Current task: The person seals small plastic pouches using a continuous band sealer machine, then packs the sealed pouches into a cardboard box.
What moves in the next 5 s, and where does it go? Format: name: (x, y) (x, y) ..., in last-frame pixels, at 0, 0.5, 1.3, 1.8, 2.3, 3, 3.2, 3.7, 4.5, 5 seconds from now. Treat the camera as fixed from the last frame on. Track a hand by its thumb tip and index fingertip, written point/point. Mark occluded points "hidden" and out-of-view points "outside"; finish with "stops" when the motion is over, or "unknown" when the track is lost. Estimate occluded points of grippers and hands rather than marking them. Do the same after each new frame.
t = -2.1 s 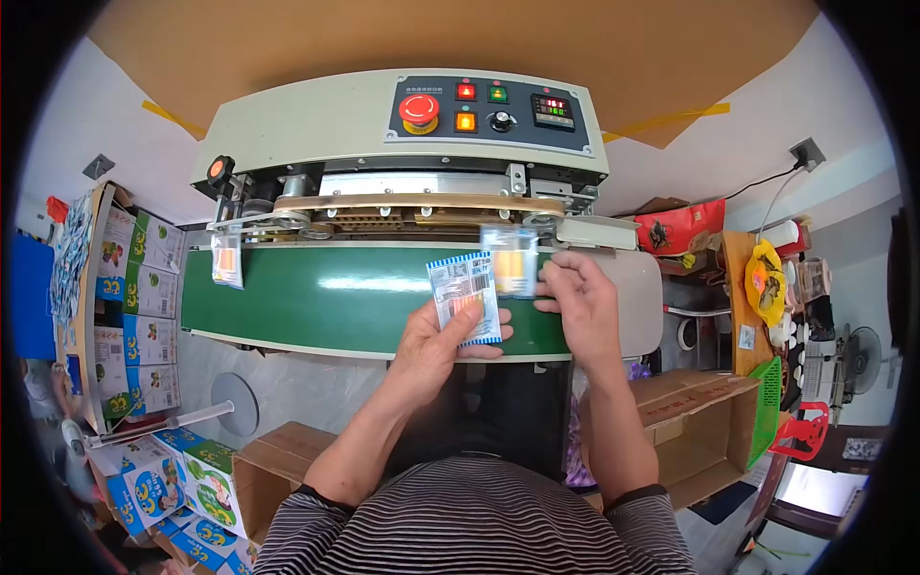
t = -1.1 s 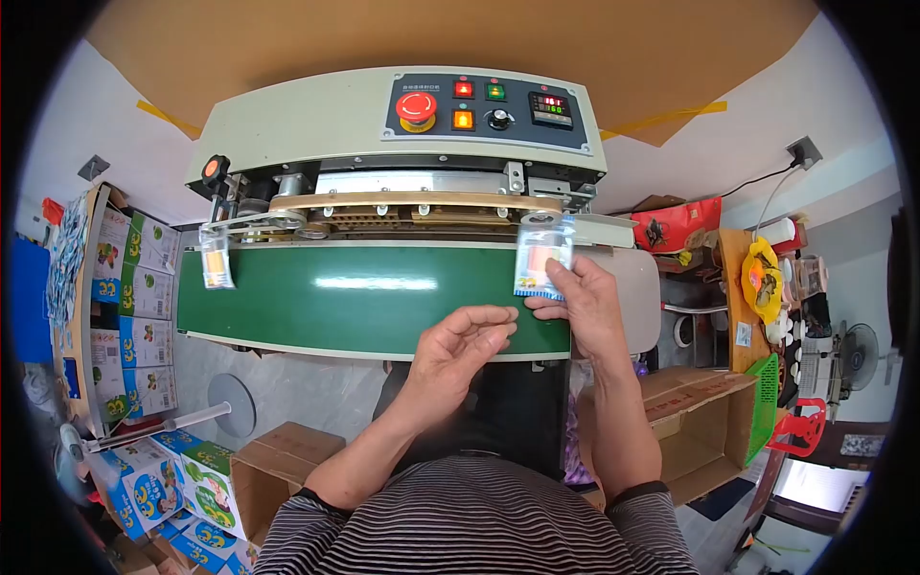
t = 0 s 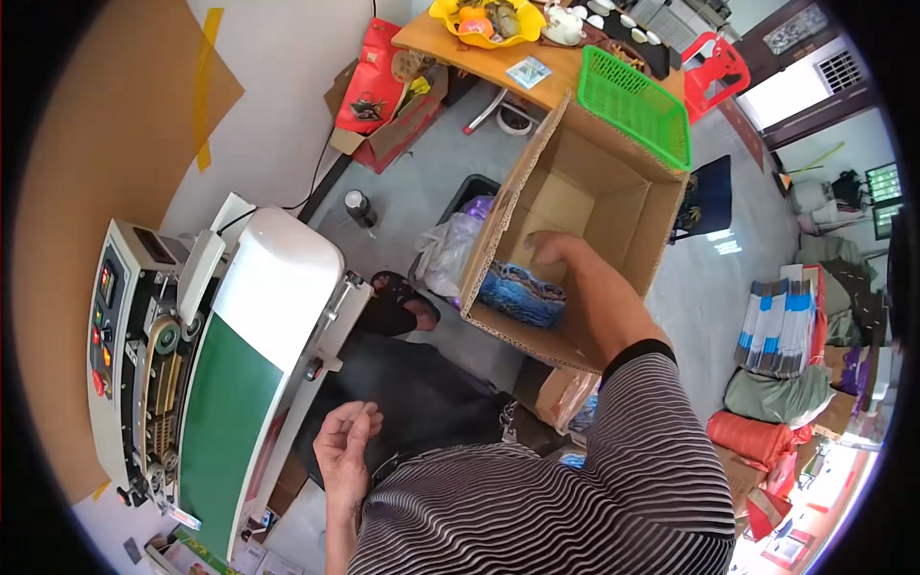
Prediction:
bunch of blue-edged plastic pouches: hidden hidden hidden hidden hidden (514, 251) (526, 282) (296, 447) (211, 453) (200, 449)
left hand: (363, 416)/(365, 404) (376, 397)/(377, 389) unknown
right hand: (539, 266)/(535, 253) (489, 279)/(475, 260) (481, 263)/(480, 253) (479, 267)/(477, 257) (480, 262)/(477, 254) (513, 254)/(509, 240) (535, 291)/(527, 277) (305, 463)/(272, 437) (234, 449)/(227, 432) (221, 425)/(219, 411)

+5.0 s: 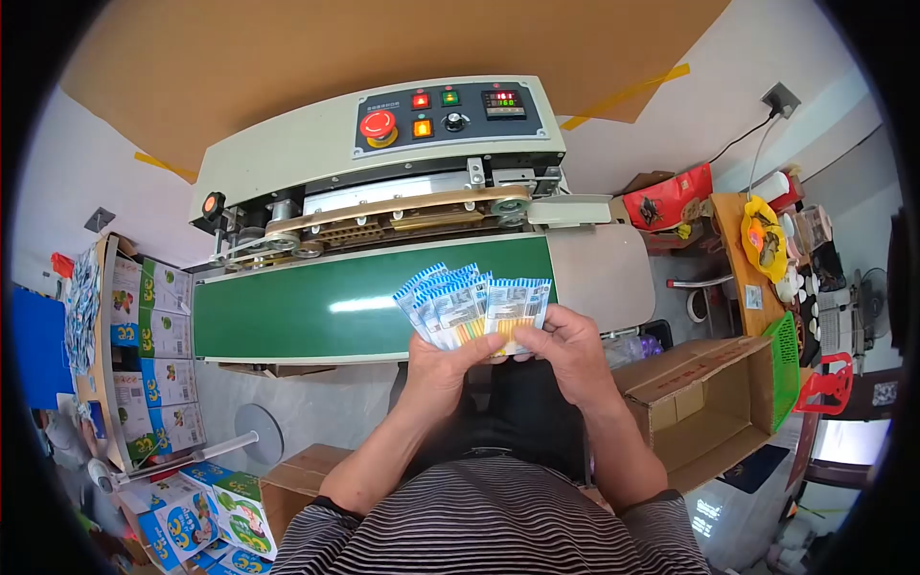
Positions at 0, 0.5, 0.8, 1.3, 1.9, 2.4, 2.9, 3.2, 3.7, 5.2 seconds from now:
bunch of blue-edged plastic pouches: (447, 308) (442, 296) (442, 288) (452, 291) (448, 289) (461, 298) (439, 285) (427, 280) (427, 281) (448, 281)
small blue-edged plastic pouch: (516, 313) (545, 246) (509, 243) (340, 265) (340, 265) hidden hidden hidden hidden hidden
small blue-edged plastic pouch: hidden hidden hidden (542, 264) (530, 240) (375, 262) (375, 262) (375, 262) hidden hidden
small blue-edged plastic pouch: hidden hidden hidden hidden hidden hidden (513, 292) (554, 266) (517, 243) hidden
small blue-edged plastic pouch: hidden hidden hidden hidden hidden hidden hidden (472, 272) (475, 274) (361, 262)
left hand: (493, 335)/(488, 305) (468, 319)/(465, 288) (478, 312)/(466, 280) (488, 309)/(486, 283) (479, 305)/(482, 283) (506, 330)/(501, 306) (482, 308)/(480, 285) (456, 294)/(450, 272) (456, 295)/(448, 273) (497, 298)/(494, 281)
right hand: (526, 325)/(520, 310) (552, 251)/(546, 248) (528, 241)/(526, 239) (549, 273)/(542, 272) (538, 242)/(538, 247) (518, 311)/(512, 300) (532, 300)/(526, 293) (563, 270)/(559, 269) (535, 243)/(533, 244) (536, 284)/(522, 287)

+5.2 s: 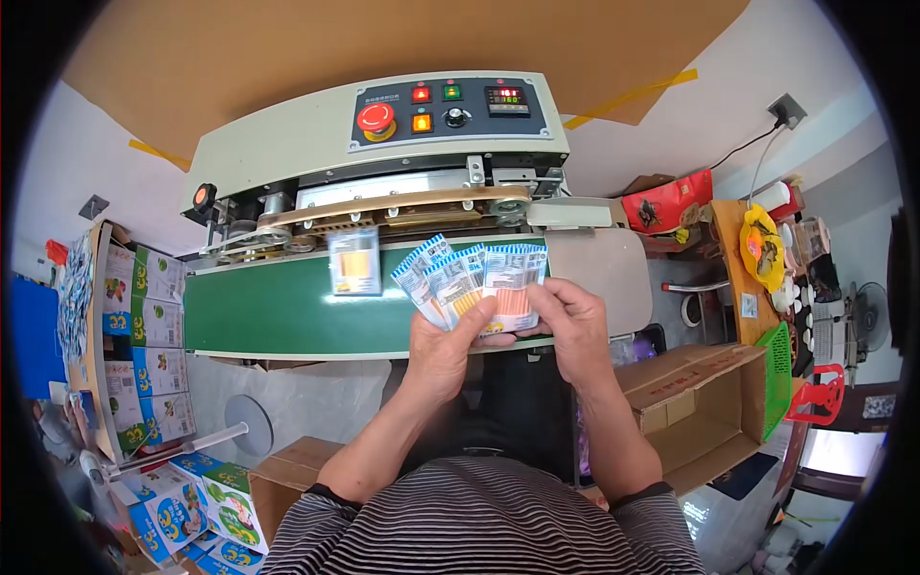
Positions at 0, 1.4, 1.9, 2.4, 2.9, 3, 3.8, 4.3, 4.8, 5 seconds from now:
small blue-edged plastic pouch: (513, 286) (356, 261) (356, 261) hidden hidden hidden hidden hidden hidden hidden
small blue-edged plastic pouch: hidden (529, 283) (531, 241) (251, 261) (251, 261) (251, 261) hidden hidden hidden hidden
small blue-edged plastic pouch: hidden hidden (452, 282) (502, 304) (535, 247) (525, 244) (371, 299) hidden hidden hidden
left hand: (493, 302)/(490, 285) (483, 300)/(489, 285) (476, 304)/(485, 301) (525, 347)/(530, 338) (517, 358)/(527, 348) (517, 362)/(529, 351) (548, 424)/(553, 418) (559, 420)/(558, 412) (572, 419)/(570, 411) (569, 420)/(568, 412)
right hand: (534, 290)/(519, 291) (538, 289)/(523, 278) (540, 241)/(529, 247) (519, 311)/(506, 303) (542, 247)/(529, 253) (532, 241)/(521, 250) (688, 437)/(693, 428) (622, 420)/(631, 397) (634, 412)/(644, 396) (632, 409)/(641, 395)

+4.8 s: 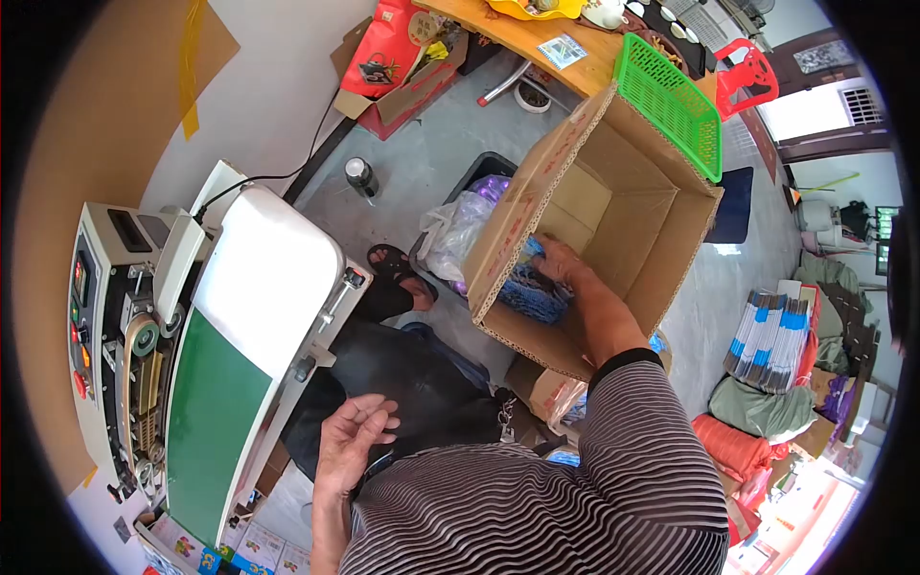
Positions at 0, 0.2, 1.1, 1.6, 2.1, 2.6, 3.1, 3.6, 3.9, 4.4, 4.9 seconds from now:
bunch of blue-edged plastic pouches: (530, 250) (524, 260) (568, 314) (327, 483) (223, 480) (190, 478) (179, 470) (188, 471) (189, 478) (189, 479) (181, 468)
small blue-edged plastic pouch: hidden hidden hidden hidden (248, 468) (160, 378) (165, 392) (150, 492) (150, 492) (150, 492) hidden
small blue-edged plastic pouch: hidden hidden hidden hidden hidden hidden hidden (199, 448) (200, 448) (206, 448) (172, 385)
left hand: (383, 414)/(384, 397) (382, 415)/(385, 398) (400, 436)/(381, 378) (357, 511)/(348, 446) (254, 493)/(233, 465) (212, 487)/(190, 458) (186, 490)/(177, 445) (215, 471)/(193, 449) (214, 473)/(191, 454) (212, 475)/(194, 457) (195, 468)/(182, 450)
right hand: (530, 265)/(528, 238) (525, 264)/(523, 241) (571, 313)/(564, 289) (329, 510)/(295, 484) (255, 496)/(231, 460) (178, 355)/(188, 343) (166, 378)/(176, 365) (222, 462)/(202, 438) (220, 469)/(197, 436) (224, 466)/(204, 437) (188, 380)/(188, 356)

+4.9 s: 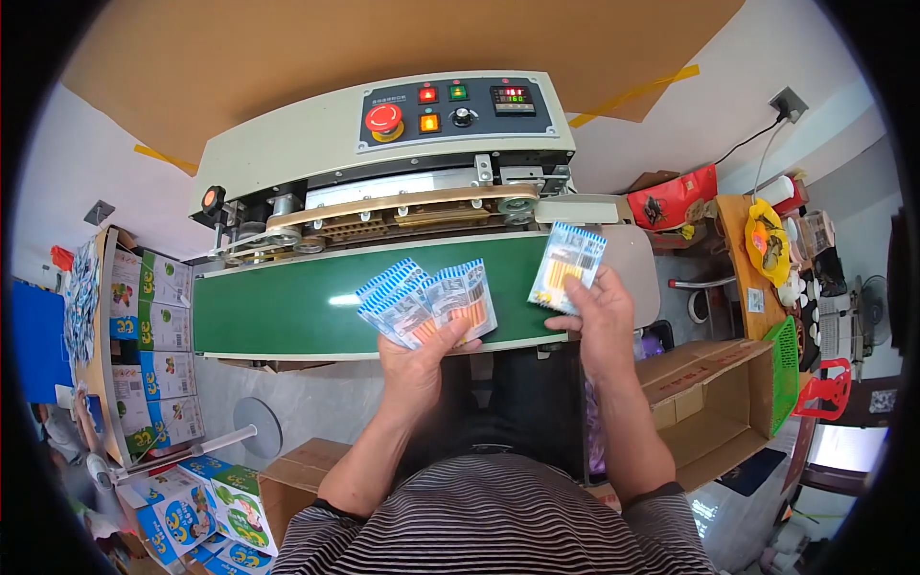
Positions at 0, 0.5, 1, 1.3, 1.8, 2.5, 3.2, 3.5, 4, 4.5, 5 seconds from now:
bunch of blue-edged plastic pouches: (424, 303) (426, 298) (456, 291) (462, 292) (436, 284) (454, 289) (449, 284) (455, 277) (454, 279) hidden hidden
small blue-edged plastic pouch: (566, 269) (520, 245) (359, 264) (359, 264) (359, 264) hidden hidden hidden hidden hidden hidden
small blue-edged plastic pouch: hidden hidden (534, 291) (566, 252) (487, 243) (487, 243) hidden hidden hidden hidden hidden
small blue-edged plastic pouch: hidden hidden hidden hidden (478, 290) (563, 259) (462, 229) (462, 229) (462, 229) hidden hidden
small blue-edged plastic pouch: hidden hidden hidden hidden hidden hidden (484, 283) (545, 268) (525, 241) (365, 260) (365, 260)
small blue-edged plastic pouch: hidden hidden hidden hidden hidden hidden hidden hidden hidden (519, 295) (559, 248)
left hand: (462, 322)/(451, 296) (466, 318)/(452, 290) (496, 319)/(492, 295) (483, 312)/(486, 294) (478, 303)/(467, 282) (483, 307)/(485, 291) (479, 299)/(478, 281) (485, 295)/(489, 278) (477, 293)/(482, 282) (503, 302)/(512, 291) (479, 289)/(495, 282)
right hand: (568, 280)/(566, 264) (532, 247)/(525, 241) (539, 296)/(526, 287) (571, 253)/(564, 249) (530, 257)/(528, 248) (568, 271)/(560, 272) (533, 262)/(527, 258) (550, 281)/(538, 273) (538, 243)/(532, 246) (540, 299)/(523, 293) (570, 250)/(559, 251)

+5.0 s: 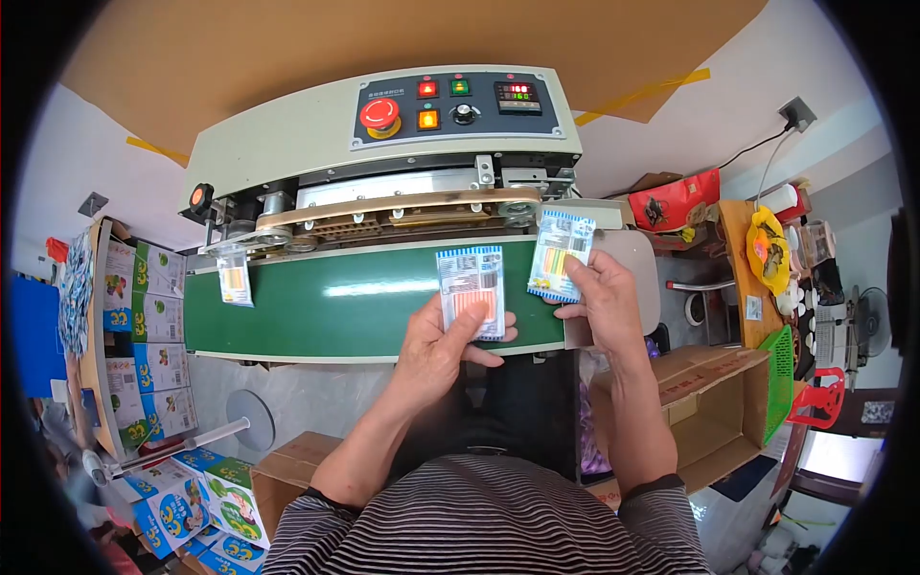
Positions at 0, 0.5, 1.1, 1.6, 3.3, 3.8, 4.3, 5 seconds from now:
small blue-edged plastic pouch: (561, 256) (244, 269) (244, 269) (244, 269) hidden hidden hidden hidden
small blue-edged plastic pouch: (471, 292) (501, 305) (548, 255) (431, 257) hidden hidden hidden hidden
left hand: (477, 299)/(494, 291) (487, 302)/(511, 299) (495, 337)/(501, 315) (478, 410)/(488, 387) unknown
right hand: (572, 258)/(561, 258) (545, 302)/(534, 290) (557, 251)/(543, 254) (550, 275)/(553, 266) unknown

